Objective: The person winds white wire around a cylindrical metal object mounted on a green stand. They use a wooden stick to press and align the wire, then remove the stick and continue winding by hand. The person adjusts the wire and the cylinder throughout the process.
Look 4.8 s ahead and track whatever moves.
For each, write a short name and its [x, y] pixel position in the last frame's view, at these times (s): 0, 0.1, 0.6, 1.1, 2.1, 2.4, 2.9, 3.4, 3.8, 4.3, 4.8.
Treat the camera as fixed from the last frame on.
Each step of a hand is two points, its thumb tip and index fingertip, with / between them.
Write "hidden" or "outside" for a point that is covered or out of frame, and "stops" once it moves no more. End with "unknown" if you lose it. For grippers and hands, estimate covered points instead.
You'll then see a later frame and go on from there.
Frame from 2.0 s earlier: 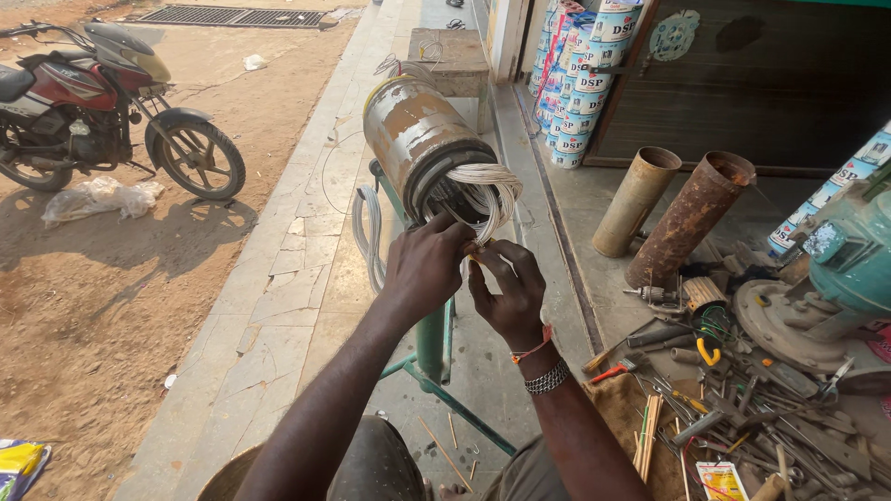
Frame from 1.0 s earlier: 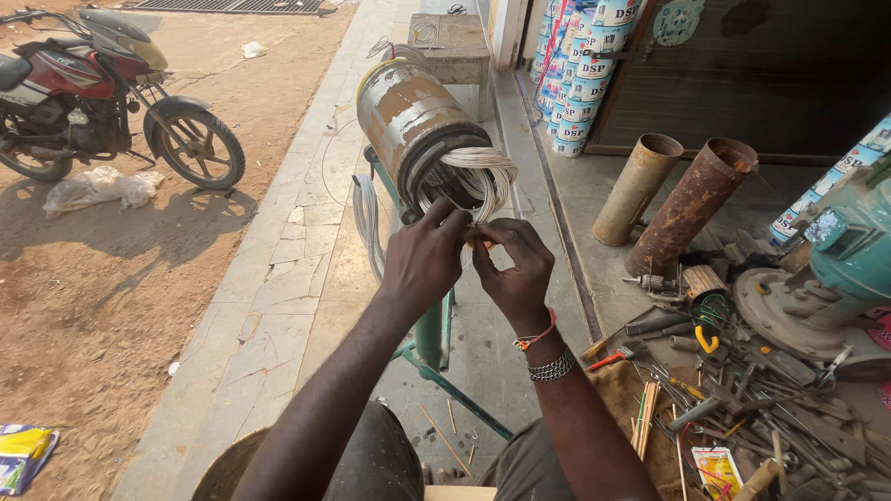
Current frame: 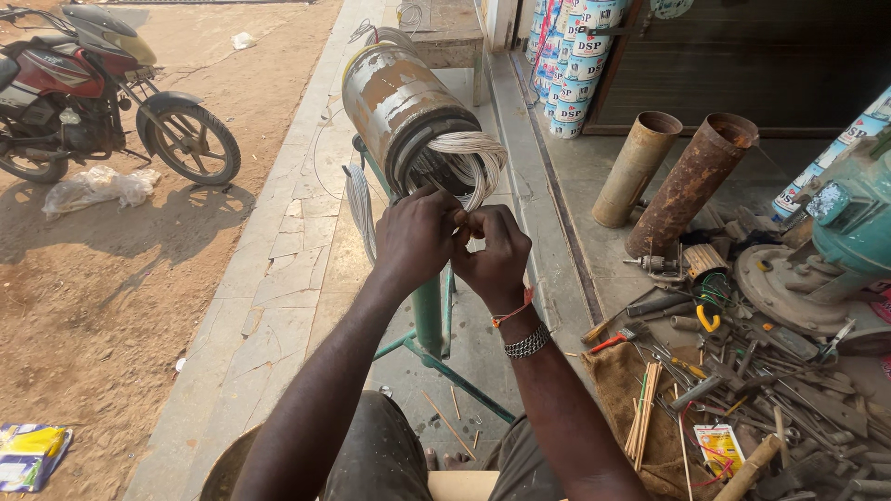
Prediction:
left hand: [460, 216]/[455, 215] [458, 217]/[454, 217] [464, 221]/[465, 207] [458, 225]/[465, 200] [467, 212]/[469, 196] [456, 225]/[464, 204] [460, 229]/[459, 207] [409, 187]/[373, 128] [406, 158]/[431, 108] [422, 231]/[413, 224] [395, 243]/[380, 244]
right hand: [452, 223]/[470, 226] [461, 218]/[472, 222] [477, 224]/[472, 215] [470, 212]/[466, 204] [463, 222]/[469, 216] [463, 230]/[468, 226] [461, 286]/[458, 272] [458, 167]/[453, 97] [448, 162]/[444, 121] [442, 225]/[439, 210] [421, 223]/[434, 214]

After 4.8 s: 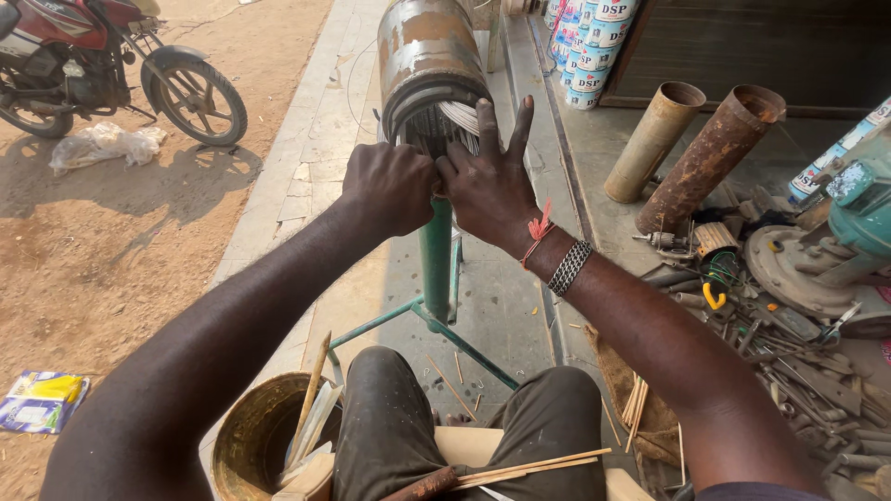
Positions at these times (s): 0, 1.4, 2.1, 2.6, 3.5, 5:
rusty metal cylinder (motor stator) with white windings: [433, 72] [439, 58] [442, 71] [409, 64] [430, 76] [408, 69]
left hand: [423, 196]/[407, 197] [434, 184]/[430, 157] [400, 179]/[400, 170] [344, 82]/[337, 68] [331, 36]/[361, 68] [311, 39]/[336, 74]
right hand: [450, 176]/[463, 167] [484, 170]/[474, 169] [437, 188]/[431, 169] [514, 158]/[485, 134] [429, 183]/[464, 131] [492, 157]/[497, 160]

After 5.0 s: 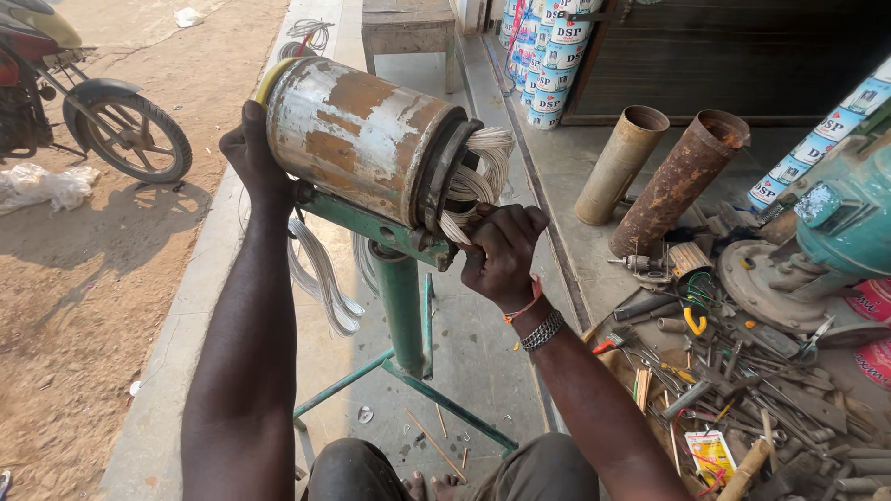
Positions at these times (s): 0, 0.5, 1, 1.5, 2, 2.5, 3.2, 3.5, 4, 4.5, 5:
rusty metal cylinder (motor stator) with white windings: [365, 139] [380, 142] [381, 142] [376, 144] [376, 143] [384, 182] [334, 213] [361, 236] [405, 306] stops
left hand: [247, 107]/[282, 141] [260, 111]/[289, 148] [264, 107]/[295, 141] [256, 103]/[292, 131] [259, 101]/[295, 122] [250, 214]/[277, 201] [408, 309]/[401, 281] [403, 294]/[430, 270] [404, 311]/[370, 262] [346, 309]/[344, 298] [372, 354]/[335, 267]
right hand: [469, 235]/[475, 240] [479, 224]/[489, 223] [798, 392]/[813, 325] [451, 262]/[466, 245] [466, 247]/[469, 246] [497, 202]/[507, 159] [428, 306]/[424, 281] [442, 290]/[439, 268] [435, 360]/[439, 318] [446, 360]/[439, 303] [462, 372]/[447, 354]

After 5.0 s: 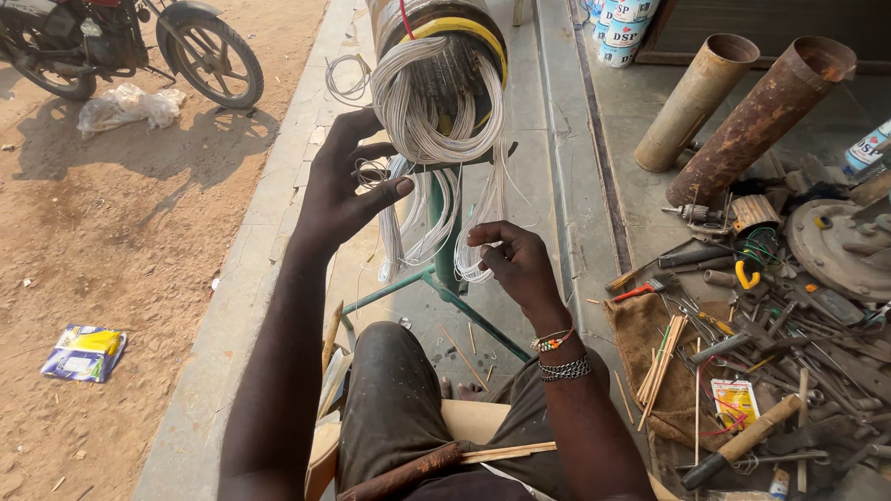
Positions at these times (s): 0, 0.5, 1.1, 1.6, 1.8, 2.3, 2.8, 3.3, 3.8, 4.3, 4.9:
rusty metal cylinder (motor stator) with white windings: [439, 45] [439, 45] [439, 45] [439, 45] [439, 45] [439, 45] [439, 45] [439, 45] [439, 45] [398, 51] [453, 68]
coil of white wire: [483, 223] [483, 223] [483, 223] [483, 223] [483, 223] [483, 223] [506, 211] [556, 307] [264, 343] [172, 371] [79, 368]
coil of white wire: [393, 223] [393, 223] [393, 223] [403, 222] [411, 221] [398, 225] stops
left hand: [413, 188]/[386, 112] [393, 195]/[369, 139] [421, 276]/[393, 216] [413, 271]/[421, 244] [420, 284]/[422, 229] [417, 201]/[404, 157] [421, 204]/[397, 150] [425, 261]/[433, 275] [244, 322]/[310, 296] [185, 320]/[203, 321] [238, 344]/[251, 308]
right hand: [492, 250]/[481, 233] [502, 255]/[506, 250] [510, 248]/[507, 234] [473, 250]/[449, 212] [498, 254]/[470, 225] [534, 235]/[537, 203] [539, 138]/[548, 134] [548, 282]/[539, 261] [366, 380]/[361, 328] [360, 154]/[339, 140] [444, 283]/[436, 297]

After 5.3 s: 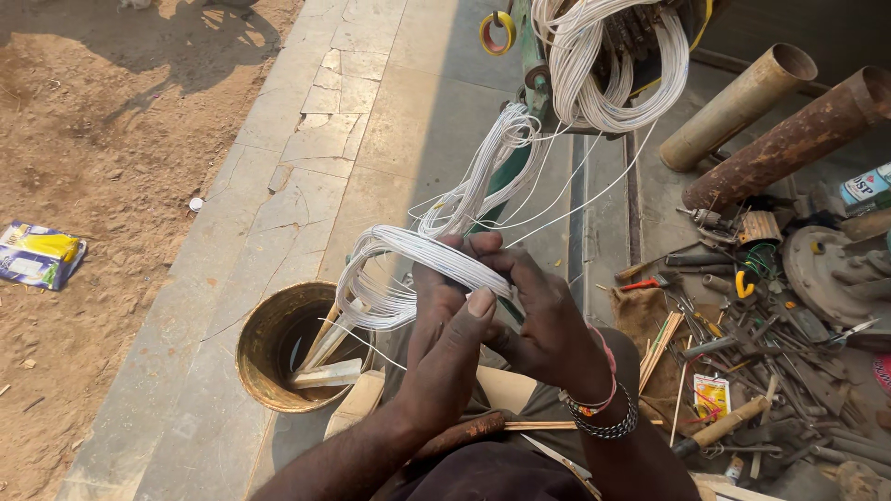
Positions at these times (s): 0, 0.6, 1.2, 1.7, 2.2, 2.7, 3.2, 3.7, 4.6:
coil of white wire: [411, 276] [604, 318] [646, 312] [664, 315] [637, 322] [627, 309] [596, 323] [553, 331] [513, 360]
coil of white wire: [476, 174] [467, 172] [481, 195] [497, 176] [486, 154] [479, 141] [459, 189] [465, 207] [468, 211]
left hand: [487, 297]/[476, 230] [479, 167]/[475, 123] [495, 172]/[513, 129] [522, 134]/[501, 126] [523, 112]/[502, 98] [467, 88]/[470, 95] [437, 131]/[463, 139] [411, 172]/[484, 160] [440, 208]/[444, 181]
right hand: [481, 315]/[497, 265] [658, 300]/[646, 289] [634, 304]/[631, 295] [626, 319]/[616, 306] [597, 329]/[590, 318] [601, 323]/[593, 308] [565, 326]/[562, 307] [518, 282]/[514, 280] [495, 260]/[480, 266]

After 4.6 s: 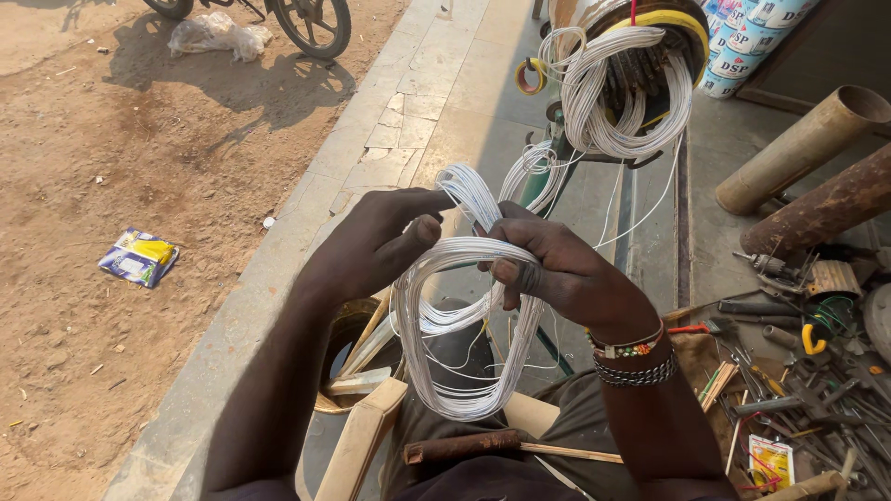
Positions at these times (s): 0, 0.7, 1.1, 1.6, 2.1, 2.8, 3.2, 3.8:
rusty metal cylinder (motor stator) with white windings: [633, 56] [633, 56] [633, 56] [633, 56] [579, 27] [586, 16] stops
coil of white wire: [465, 328] [420, 317] [427, 308] [387, 272] [386, 303] [406, 305] [401, 307] [413, 292]
coil of white wire: [466, 223] [427, 240] [432, 252] [394, 244] [397, 272] [413, 272] [415, 272] [426, 259]
coil of white wire: [532, 178] [532, 178] [532, 178] [532, 178] [532, 178] [478, 190] [472, 194] [456, 196]
left hand: [443, 219]/[457, 199] [438, 252]/[454, 253] [410, 259]/[434, 244] [368, 246]/[400, 211] [385, 246]/[386, 224] [441, 280]/[435, 262] [447, 278]/[444, 262] [460, 272]/[457, 260]
right hand: [493, 269]/[482, 276] [487, 285]/[439, 270] [491, 326]/[443, 239] [427, 329]/[411, 187] [537, 92]/[536, 81] [496, 154]/[491, 139] [491, 156]/[489, 151] [482, 143]/[484, 143]

